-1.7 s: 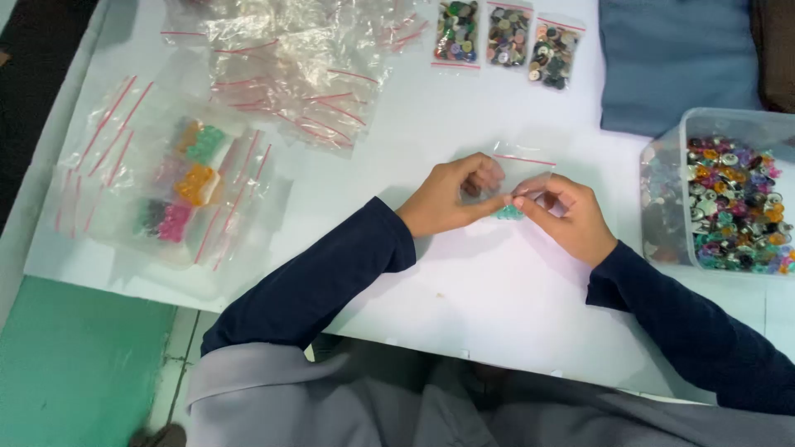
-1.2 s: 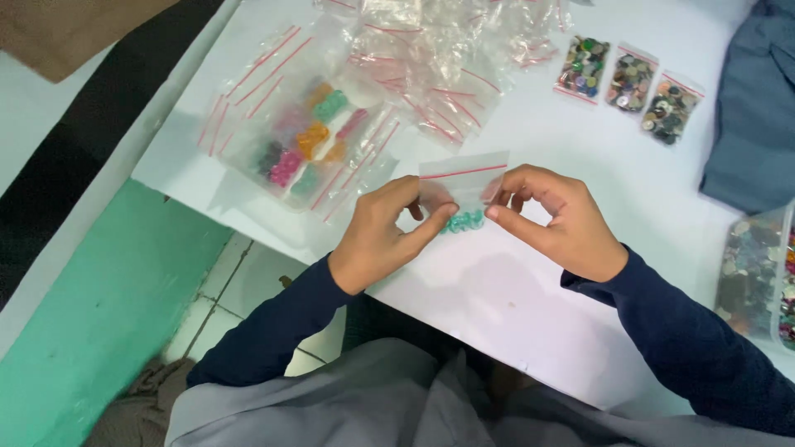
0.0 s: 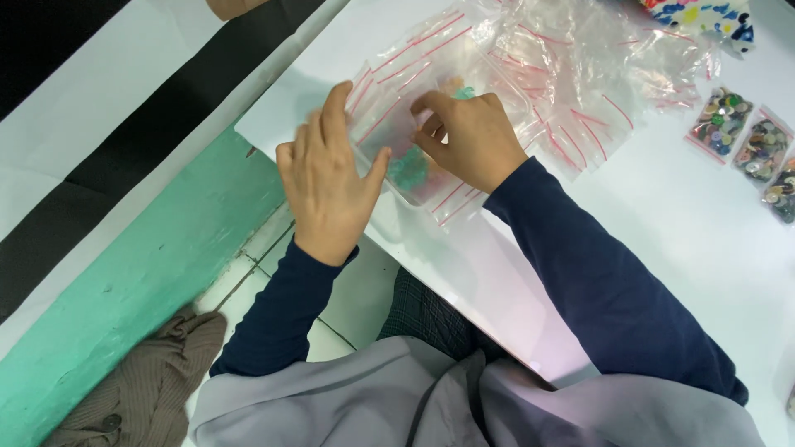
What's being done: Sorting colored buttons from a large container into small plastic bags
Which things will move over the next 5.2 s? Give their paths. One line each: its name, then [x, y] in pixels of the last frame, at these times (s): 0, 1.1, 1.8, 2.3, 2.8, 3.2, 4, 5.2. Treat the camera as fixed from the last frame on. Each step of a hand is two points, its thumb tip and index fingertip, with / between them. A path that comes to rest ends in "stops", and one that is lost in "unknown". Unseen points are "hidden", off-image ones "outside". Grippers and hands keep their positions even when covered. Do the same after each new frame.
small zip bag of teal buttons: [400, 147] hidden [383, 149] stops
left hand: [379, 156]/[345, 86] [486, 186]/[468, 165] [623, 292]/[625, 271] outside outside outside outside outside
right hand: [421, 137]/[417, 120] [514, 155]/[481, 144] [642, 303]/[637, 270] outside outside outside outside outside

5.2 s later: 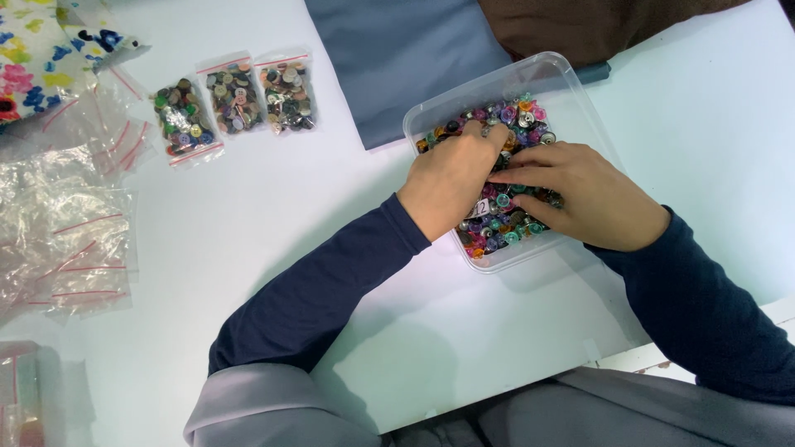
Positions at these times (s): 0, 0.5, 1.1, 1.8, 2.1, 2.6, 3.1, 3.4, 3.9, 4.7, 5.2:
pink button: hidden hidden hidden hidden hidden [337, 187] [310, 222] [314, 225] [313, 222] [323, 221] [323, 221]
pink button: hidden hidden [516, 172] [527, 174] [481, 196] [381, 245] [351, 199] [354, 202] [362, 205] hidden hidden
left hand: [461, 163]/[487, 150] [464, 163]/[509, 133] [463, 162]/[487, 157] [486, 169]/[491, 149] [500, 150]/[491, 153] [347, 187]/[346, 175] [325, 220]/[319, 213] [330, 222]/[324, 218] [329, 220]/[323, 216] [359, 210]/[358, 192] [441, 157]/[443, 163]
right hand: [515, 200]/[489, 179] [528, 186]/[511, 168] [529, 179]/[519, 167] [533, 182]/[521, 178] [532, 166]/[517, 170] [390, 250]/[377, 237] [354, 200]/[351, 196] [355, 209]/[354, 199] [362, 213]/[359, 200] [376, 296]/[366, 286] [486, 148]/[475, 138]

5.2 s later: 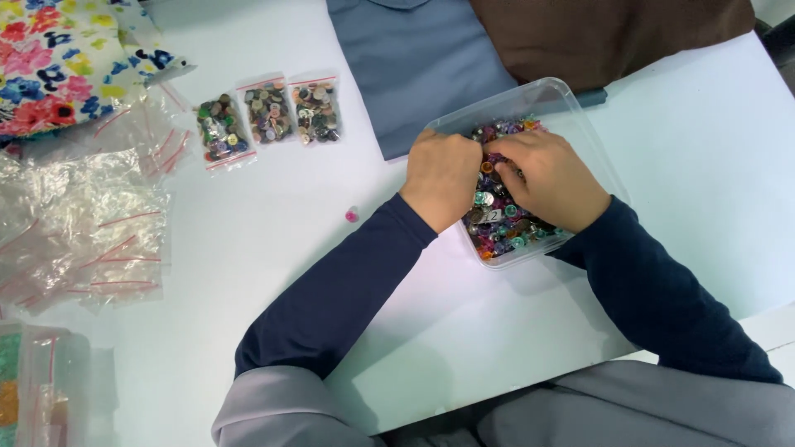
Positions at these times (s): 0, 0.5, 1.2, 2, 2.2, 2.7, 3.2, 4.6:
pink button: hidden hidden hidden [438, 158] [365, 185] [273, 232] [273, 235] hidden
left hand: [455, 172]/[457, 178] [456, 176]/[461, 170] [458, 177]/[464, 171] [438, 162]/[440, 158] [368, 188]/[366, 185] [278, 241]/[277, 224] [279, 242]/[276, 227] [305, 243]/[283, 215]
right hand: [497, 164]/[487, 155] [500, 174]/[492, 160] [496, 183]/[499, 176] [498, 141]/[512, 157] [452, 149]/[479, 168] [314, 228]/[315, 219] [310, 233]/[309, 217] [348, 223]/[345, 210]

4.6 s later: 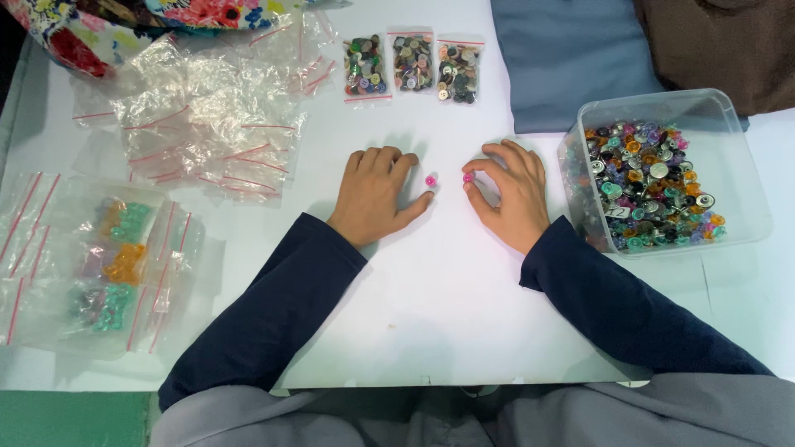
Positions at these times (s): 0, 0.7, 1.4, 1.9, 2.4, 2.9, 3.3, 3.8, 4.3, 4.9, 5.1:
pink button: hidden hidden hidden hidden hidden hidden hidden hidden hidden [506, 161] [464, 197]
pink button: hidden hidden hidden hidden hidden hidden hidden [645, 187] [665, 171] [552, 229] [497, 220]
left hand: [428, 193]/[414, 162] [426, 185]/[423, 174] [394, 187]/[394, 170] [398, 186]/[394, 168] [624, 146]/[627, 129] [621, 135]/[622, 137] [600, 139]/[609, 145] [622, 171]/[622, 167] [630, 193]/[625, 190] [507, 170]/[507, 160] [467, 200]/[463, 191]
right hand: [466, 186]/[468, 173] [501, 182]/[497, 168] [458, 180]/[464, 173] [460, 193]/[468, 164] [716, 132]/[715, 82] [633, 209]/[620, 194] [631, 214]/[637, 210] [656, 184]/[654, 185] [682, 168]/[668, 180] [561, 228]/[553, 227] [506, 222]/[503, 217]

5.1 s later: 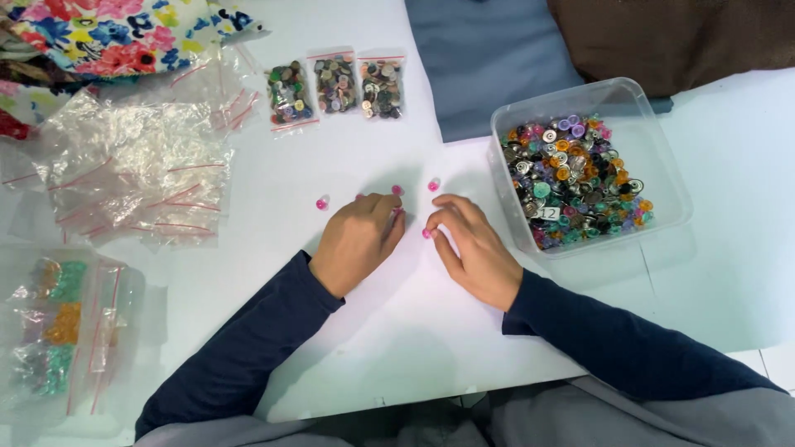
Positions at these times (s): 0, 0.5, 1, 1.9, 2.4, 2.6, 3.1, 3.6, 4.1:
pink button: [427, 232] [431, 201] [417, 203] [432, 198] stops
right hand: [437, 233]/[432, 229] [440, 201]/[438, 196] [419, 211]/[424, 198] [433, 204]/[446, 199] [429, 208]/[440, 205] stops

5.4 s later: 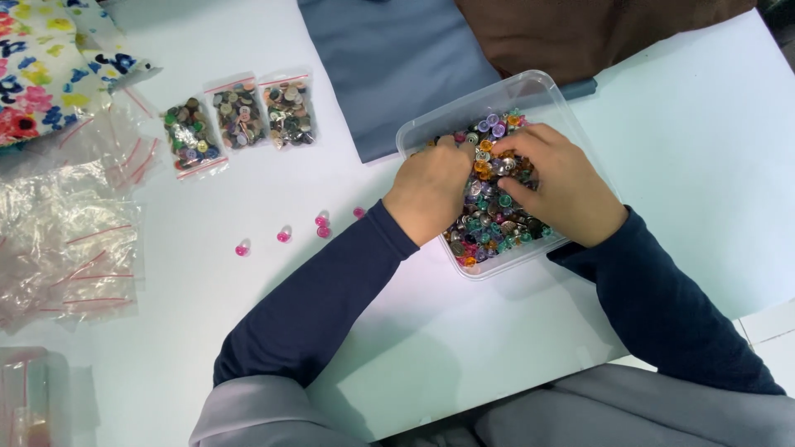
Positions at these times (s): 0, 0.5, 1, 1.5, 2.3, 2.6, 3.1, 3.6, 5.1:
pink button: hidden hidden hidden hidden [277, 258] [257, 280] [248, 269] [246, 269] [257, 262]
pink button: hidden hidden hidden [499, 208] [414, 249] [297, 281] [284, 256] hidden [283, 250]
left hand: [451, 186]/[455, 165] [457, 216]/[460, 216] [468, 248]/[463, 247] [469, 237]/[465, 239] [280, 255]/[271, 255] [261, 278]/[249, 273] [254, 274]/[242, 266] [257, 274]/[235, 244] [259, 266]/[248, 244]
right hand: [505, 181]/[496, 149] [502, 231]/[500, 218] [495, 232]/[501, 223] [505, 210]/[496, 211] [415, 257]/[407, 245] [301, 284]/[294, 279] [292, 260]/[279, 250] [288, 263]/[263, 249] [287, 256]/[273, 239]

